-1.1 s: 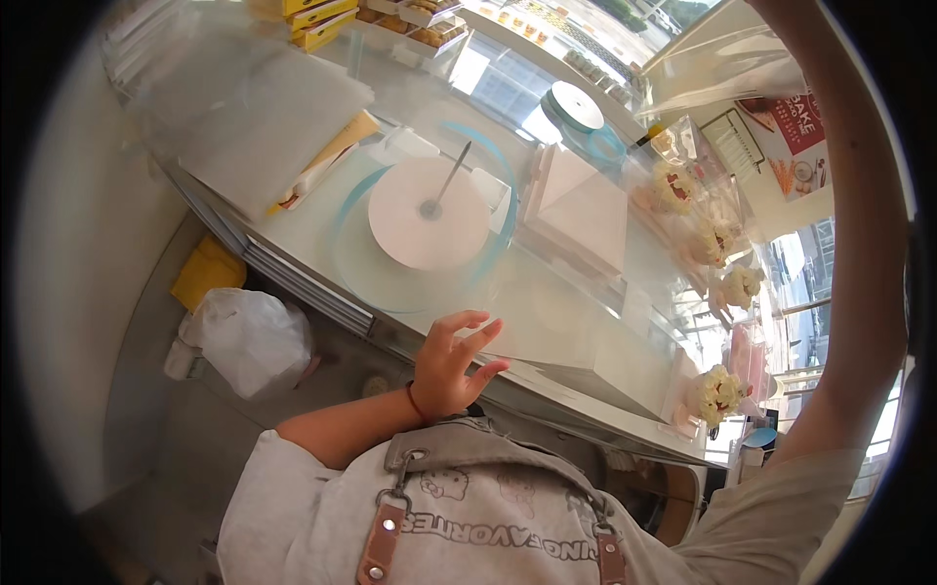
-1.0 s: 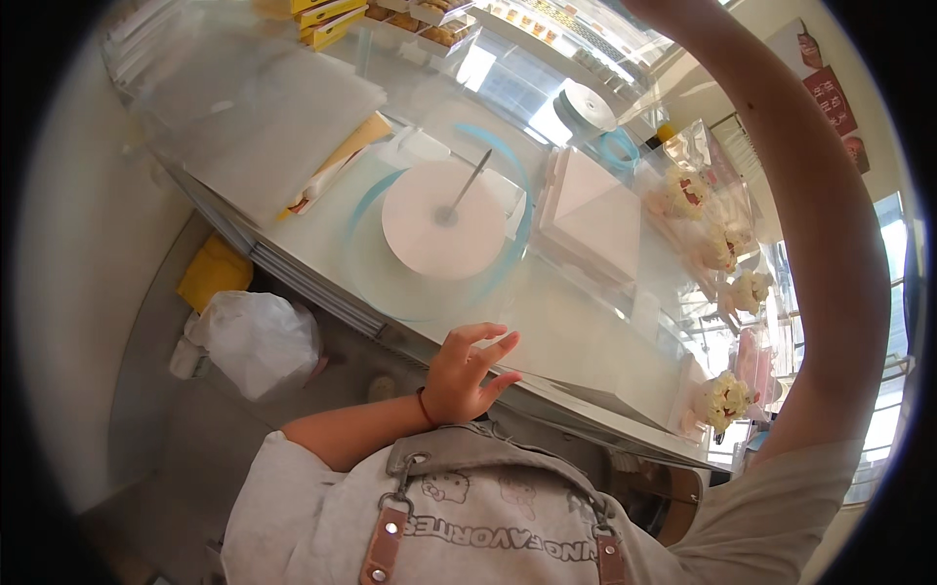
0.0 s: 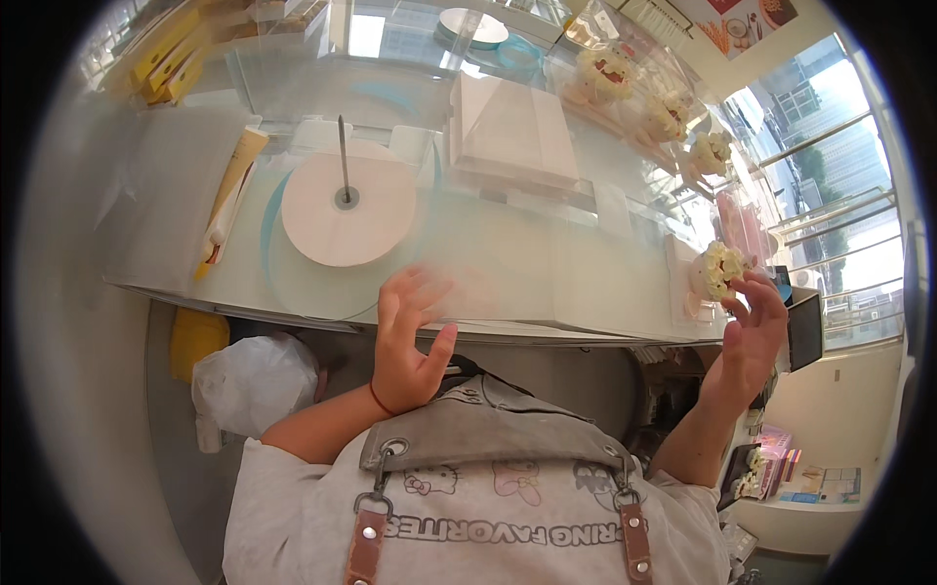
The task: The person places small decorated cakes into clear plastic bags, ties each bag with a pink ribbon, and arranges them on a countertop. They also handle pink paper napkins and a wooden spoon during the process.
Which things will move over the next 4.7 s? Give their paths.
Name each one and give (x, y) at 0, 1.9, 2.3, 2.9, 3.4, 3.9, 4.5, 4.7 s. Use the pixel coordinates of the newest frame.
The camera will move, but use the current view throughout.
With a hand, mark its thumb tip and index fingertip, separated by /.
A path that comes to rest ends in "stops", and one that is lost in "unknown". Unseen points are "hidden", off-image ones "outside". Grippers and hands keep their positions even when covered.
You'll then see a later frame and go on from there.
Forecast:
clear plastic cake box cover: (542, 190) (683, 459) (680, 429) (674, 450) (639, 427) (613, 416) (615, 418) (623, 419)
left hand: (452, 324)/(445, 278) (632, 482)/(613, 403) (615, 423)/(616, 398) (675, 456)/(671, 414) (637, 383)/(631, 333) (577, 315)/(606, 326) (601, 327)/(609, 348) (605, 401)/(598, 401)
right hand: (736, 319)/(747, 278) (755, 414)/(739, 379) (771, 395)/(763, 357) (744, 334)/(714, 303) (680, 308)/(679, 325) (673, 311)/(679, 330) (675, 313)/(668, 324) (685, 344)/(671, 351)

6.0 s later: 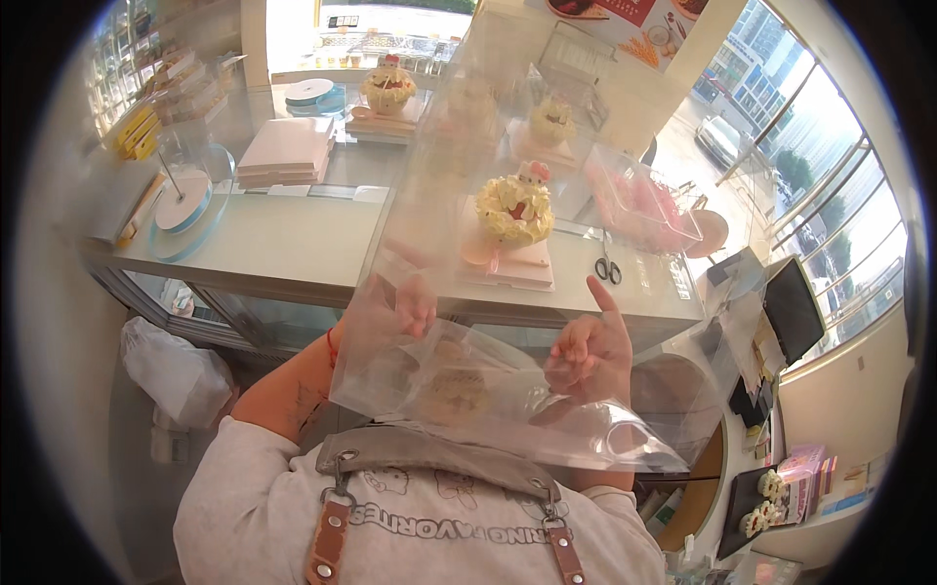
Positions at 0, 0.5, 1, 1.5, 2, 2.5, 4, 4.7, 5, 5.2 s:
clear plastic cake box cover: (512, 278) (511, 155) (546, 151) (550, 169) (536, 175) (543, 164) (539, 182) (542, 183) (526, 170) (504, 165)
small cream cake with kitty topper: (514, 211) (514, 211) (514, 211) (514, 211) (514, 211) (514, 211) (514, 211) (514, 211) (494, 203) (477, 193)
pink square cake base: (507, 252) (507, 252) (507, 252) (507, 252) (507, 252) (507, 252) (507, 252) (504, 254) (487, 241) (470, 229)
left hand: (419, 325)/(436, 259) (440, 207)/(457, 209) (463, 213)/(461, 202) (460, 238)/(451, 229) (454, 247)/(447, 240) (449, 253)/(445, 243) (448, 289)/(442, 277) (448, 300)/(430, 299) (427, 301)/(408, 297) (410, 292)/(391, 289)
right hand: (586, 357)/(591, 280) (605, 243)/(593, 205) (592, 242)/(578, 217) (576, 259)/(562, 235) (570, 263)/(560, 242) (568, 262)/(559, 240) (549, 318)/(548, 293) (537, 323)/(557, 319) (517, 318)/(529, 295) (502, 310)/(510, 273)

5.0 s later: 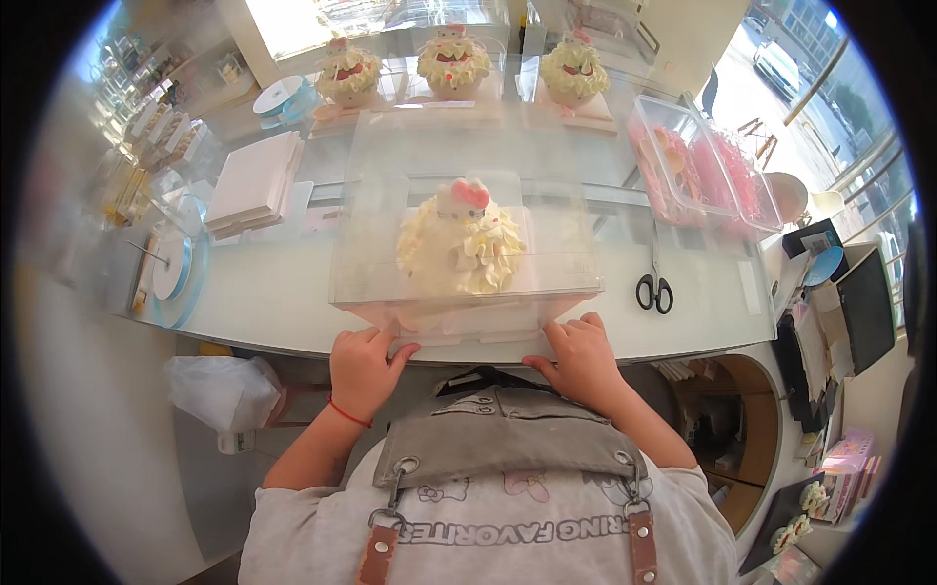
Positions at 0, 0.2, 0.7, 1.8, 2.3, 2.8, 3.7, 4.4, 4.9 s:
clear plastic cake box cover: (466, 227) (429, 223) (337, 161) (292, 151) (291, 149) (292, 144) (310, 146) stops
small cream cake with kitty topper: (460, 246) (433, 234) (351, 162) (307, 150) (304, 151) (295, 147) (314, 147) stops
pink square cake base: (468, 285) (443, 273) (366, 202) (313, 189) (315, 189) (313, 182) (332, 177) stops
wooden spoon: hidden hidden (343, 223) (302, 204) (302, 203) (297, 196) hidden hidden hidden
stack of pink square cake bases: (255, 183) (255, 183) (255, 183) (245, 189) (228, 278) (227, 302) (236, 284) stops
pink square cake base: hidden hidden hidden (248, 183) (234, 271) (237, 296) (436, 280) hidden hidden
left hand: (415, 349)/(391, 349) (395, 340)/(373, 338) (325, 251)/(314, 242) (260, 230)/(254, 193) (249, 336)/(236, 293) (232, 340)/(237, 327) (405, 331)/(434, 308) (728, 417)/(737, 420) (778, 463)/(781, 464)
right hand: (529, 360)/(546, 328) (510, 351)/(522, 300) (426, 267)/(437, 220) (400, 235)/(405, 198) (404, 234)/(407, 200) (389, 229)/(387, 198) (525, 325)/(522, 317) (720, 454)/(720, 454) (747, 505)/(745, 504)

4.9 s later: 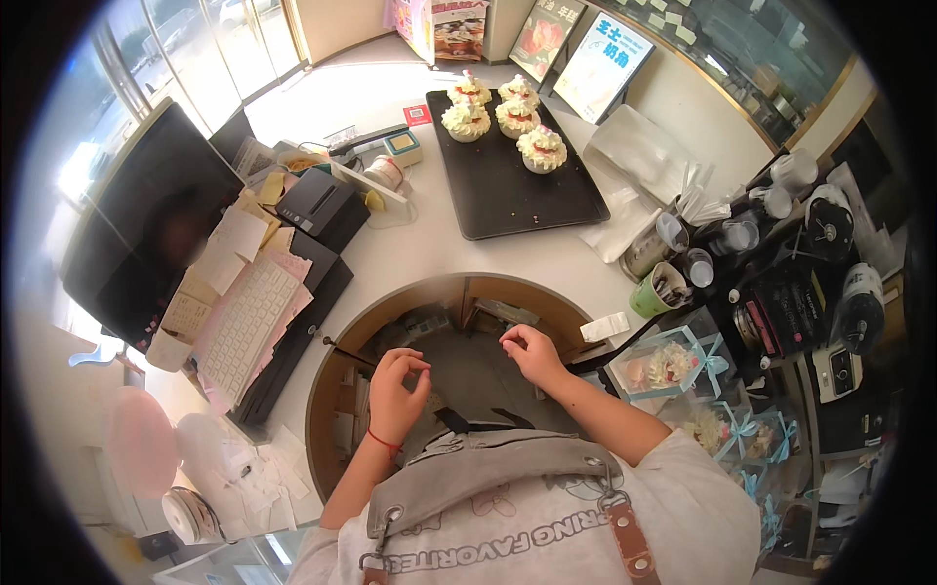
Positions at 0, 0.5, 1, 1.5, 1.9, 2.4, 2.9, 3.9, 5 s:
small cream cake with kitty topper and sprinkles: (542, 149) (542, 149) (538, 153) (540, 149) (508, 130) (283, 463) outside outside hidden
left hand: (423, 372)/(423, 365) (508, 226)/(503, 202) (523, 192)/(514, 175) (529, 188)/(517, 174) (505, 180)/(484, 161) (350, 473)/(291, 470) outside outside outside
right hand: (505, 343)/(504, 342) (585, 182)/(572, 187) (580, 165)/(555, 168) (585, 163)/(552, 164) (574, 136)/(527, 138) (411, 319)/(309, 342) outside outside outside

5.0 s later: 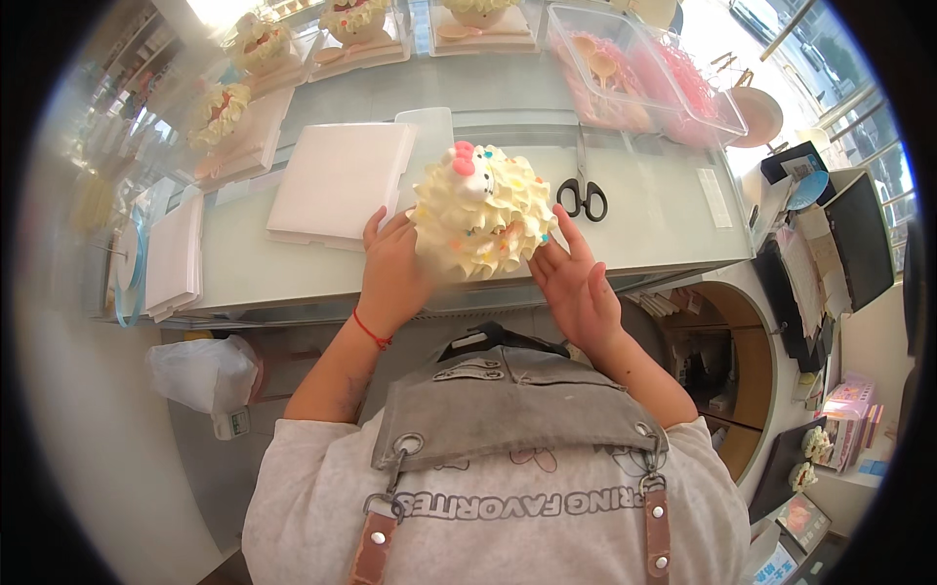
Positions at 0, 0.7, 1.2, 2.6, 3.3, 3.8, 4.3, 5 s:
pink ribbon bow: hidden hidden hidden hidden (714, 65) (744, 28) outside (240, 134)
pink ribbon bow: hidden hidden hidden hidden hidden (725, 20) outside (275, 174)
left hand: (433, 260)/(439, 229) (423, 274)/(421, 253) (406, 287)/(411, 288) (252, 120)/(250, 115) (226, 164)/(224, 157) (258, 144)/(260, 137) (248, 135)/(249, 124) (236, 177)/(239, 172)
right hand: (607, 263)/(556, 208) (586, 277)/(569, 226) (606, 292)/(610, 244) (685, 78)/(685, 69) (714, 31)/(716, 38) outside unknown

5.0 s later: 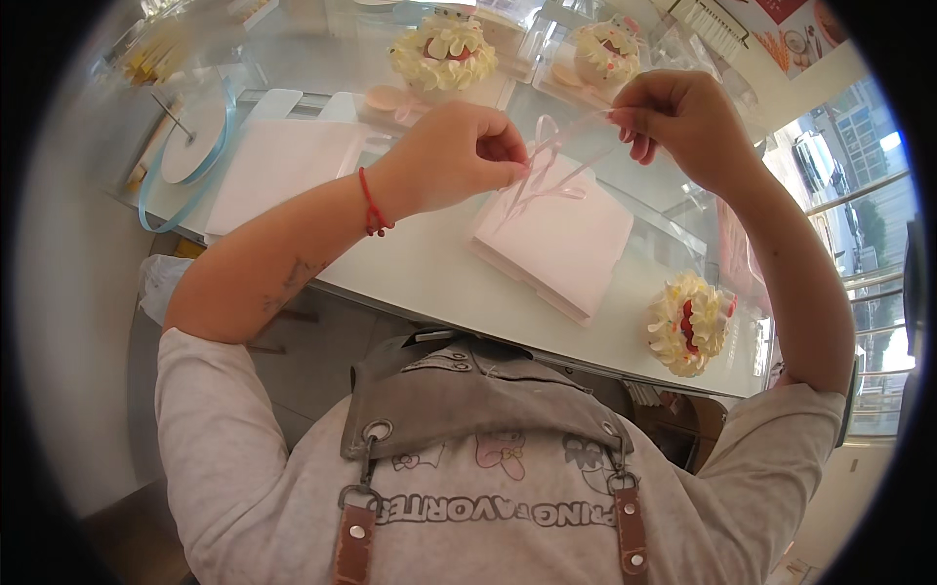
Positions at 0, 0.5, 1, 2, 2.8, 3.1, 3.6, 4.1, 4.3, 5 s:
pink ribbon bow: (564, 135) (594, 180) (728, 360) (760, 372) (716, 342) (728, 345) (722, 340) (724, 339) stops
pink ribbon bow: (539, 190) (545, 248) stops
left hand: (521, 172)/(517, 164) (571, 172)/(571, 166) (706, 327)/(714, 324) (739, 382)/(740, 380) (700, 363)/(692, 370) (646, 327)/(630, 347) (531, 268)/(512, 290) (515, 254)/(498, 275) (520, 254)/(503, 275) (515, 244)/(525, 226)
right hand: (616, 115)/(618, 124) (612, 189)/(611, 156) (743, 371)/(749, 351) (784, 359)/(788, 356) (742, 325)/(752, 319) (747, 312)/(763, 305) (742, 343)/(746, 332) (737, 353)/(739, 338) (744, 379)/(750, 363) (694, 534)/(684, 508)

